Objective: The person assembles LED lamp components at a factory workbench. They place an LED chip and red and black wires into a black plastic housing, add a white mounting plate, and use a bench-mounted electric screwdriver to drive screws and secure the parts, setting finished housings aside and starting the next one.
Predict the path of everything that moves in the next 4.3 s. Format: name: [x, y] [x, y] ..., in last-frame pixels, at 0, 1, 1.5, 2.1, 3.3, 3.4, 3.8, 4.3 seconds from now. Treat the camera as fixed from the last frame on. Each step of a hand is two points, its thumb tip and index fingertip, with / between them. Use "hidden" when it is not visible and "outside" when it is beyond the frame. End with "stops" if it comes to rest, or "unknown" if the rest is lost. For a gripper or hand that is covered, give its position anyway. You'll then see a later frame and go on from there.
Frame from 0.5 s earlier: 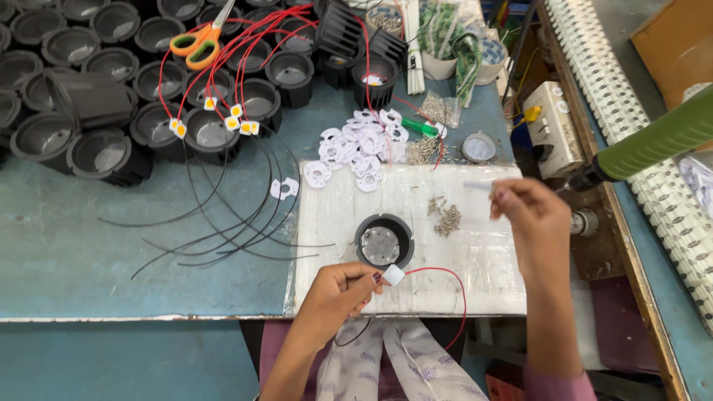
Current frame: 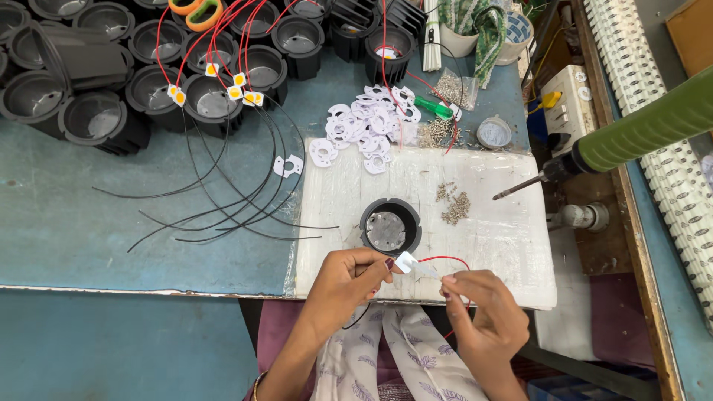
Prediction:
LED chip with red and black wires: [405, 262] [403, 263] [404, 265] [403, 265] [401, 274] [399, 274] [406, 281] [404, 244]
small flat paste applicator stick: [432, 274] [419, 276] [427, 275] [441, 269] [502, 134] [495, 141] hidden hidden
left hand: [385, 267]/[397, 272] [383, 264]/[394, 271] [385, 263]/[393, 276] [383, 267]/[394, 272] [381, 276]/[391, 278] [378, 276]/[388, 278] [384, 284]/[393, 279] [363, 246]/[362, 240]
right hand: [449, 290]/[452, 277] [438, 293]/[423, 275] [461, 296]/[434, 276] [457, 281]/[443, 269] [506, 140]/[508, 137] [499, 145]/[504, 136] [435, 294]/[418, 273] [445, 275]/[403, 248]

